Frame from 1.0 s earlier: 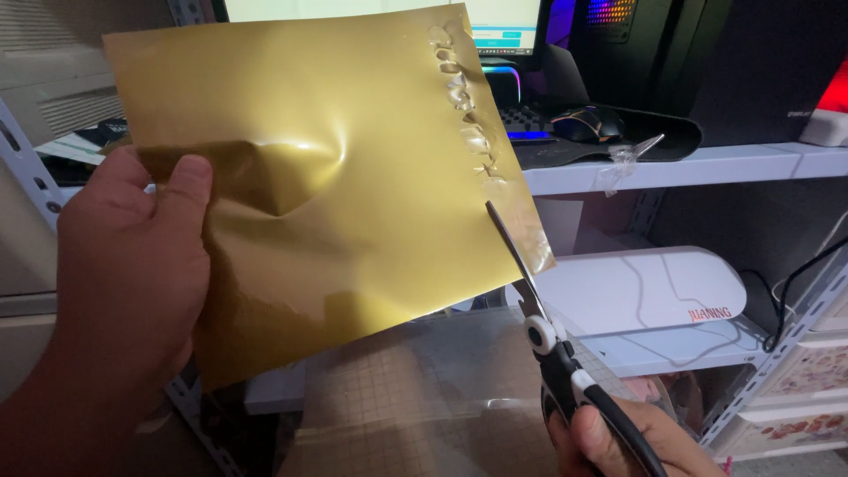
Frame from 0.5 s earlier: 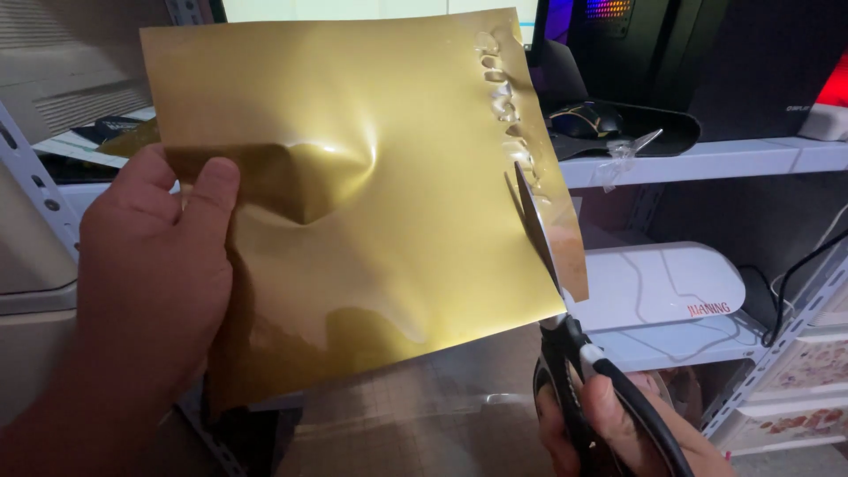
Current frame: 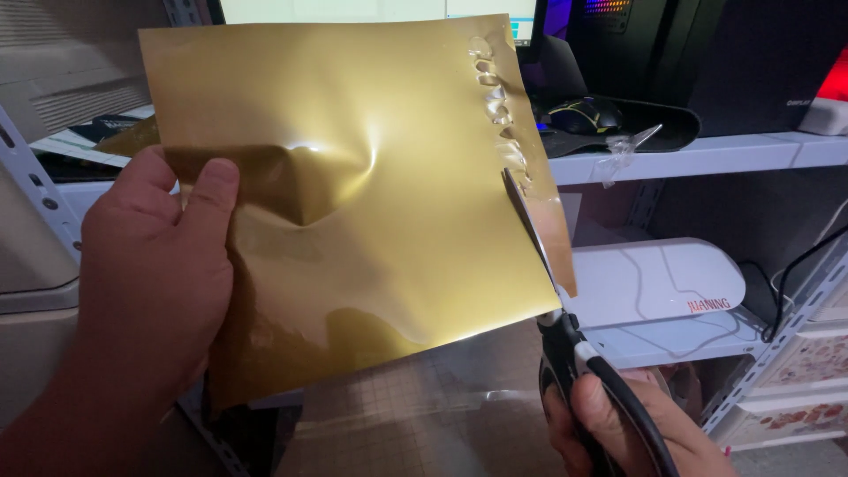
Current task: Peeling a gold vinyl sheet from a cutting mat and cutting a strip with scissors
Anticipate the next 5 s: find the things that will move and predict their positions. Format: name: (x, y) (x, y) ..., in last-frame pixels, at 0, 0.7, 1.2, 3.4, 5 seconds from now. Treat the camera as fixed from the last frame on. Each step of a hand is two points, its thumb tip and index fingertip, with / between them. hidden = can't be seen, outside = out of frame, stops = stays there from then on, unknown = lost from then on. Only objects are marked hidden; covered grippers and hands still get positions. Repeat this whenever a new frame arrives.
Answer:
gold vinyl sheet: (351, 205) (388, 228) (393, 243) (388, 375) (392, 394)
black and white scissors: (563, 331) (592, 319) (593, 327) (528, 372) hidden
left hand: (226, 162)/(237, 166) (254, 178)/(269, 167) (254, 198)/(270, 199) (281, 338)/(295, 338) (482, 352)/(486, 300)
right hand: (579, 376)/(574, 469) (561, 373)/(570, 458) (562, 389)/(570, 453) outside/(465, 401) unknown

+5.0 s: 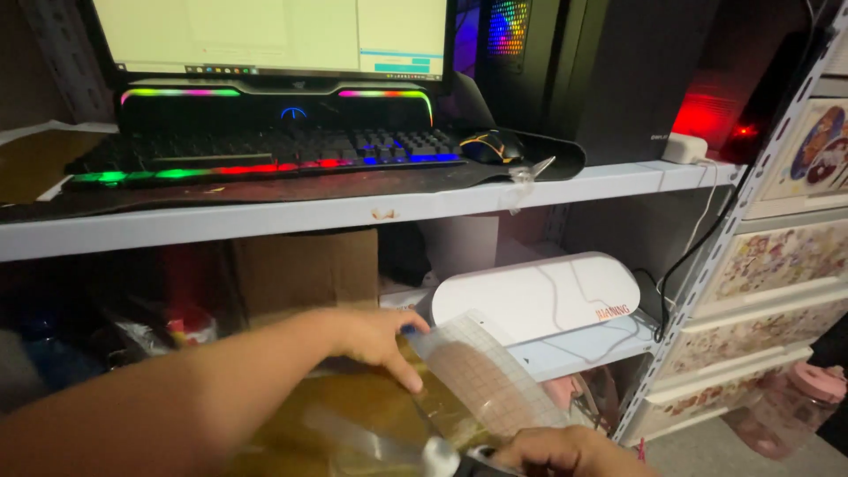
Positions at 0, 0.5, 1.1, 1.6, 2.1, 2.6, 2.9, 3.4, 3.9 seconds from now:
black and white scissors: hidden (483, 475) outside outside outside stops
gold vinyl strip: (444, 401) (454, 382) (384, 291) (378, 279) (410, 299) (411, 296) (415, 301) (421, 330) (418, 334)
left hand: (419, 389)/(426, 332) (412, 317)/(413, 301) (325, 261)/(340, 261) (308, 255)/(330, 251) (346, 273)/(387, 257) (324, 267)/(363, 257) (349, 333)/(370, 263) (348, 351)/(362, 307) (328, 343)/(359, 302)

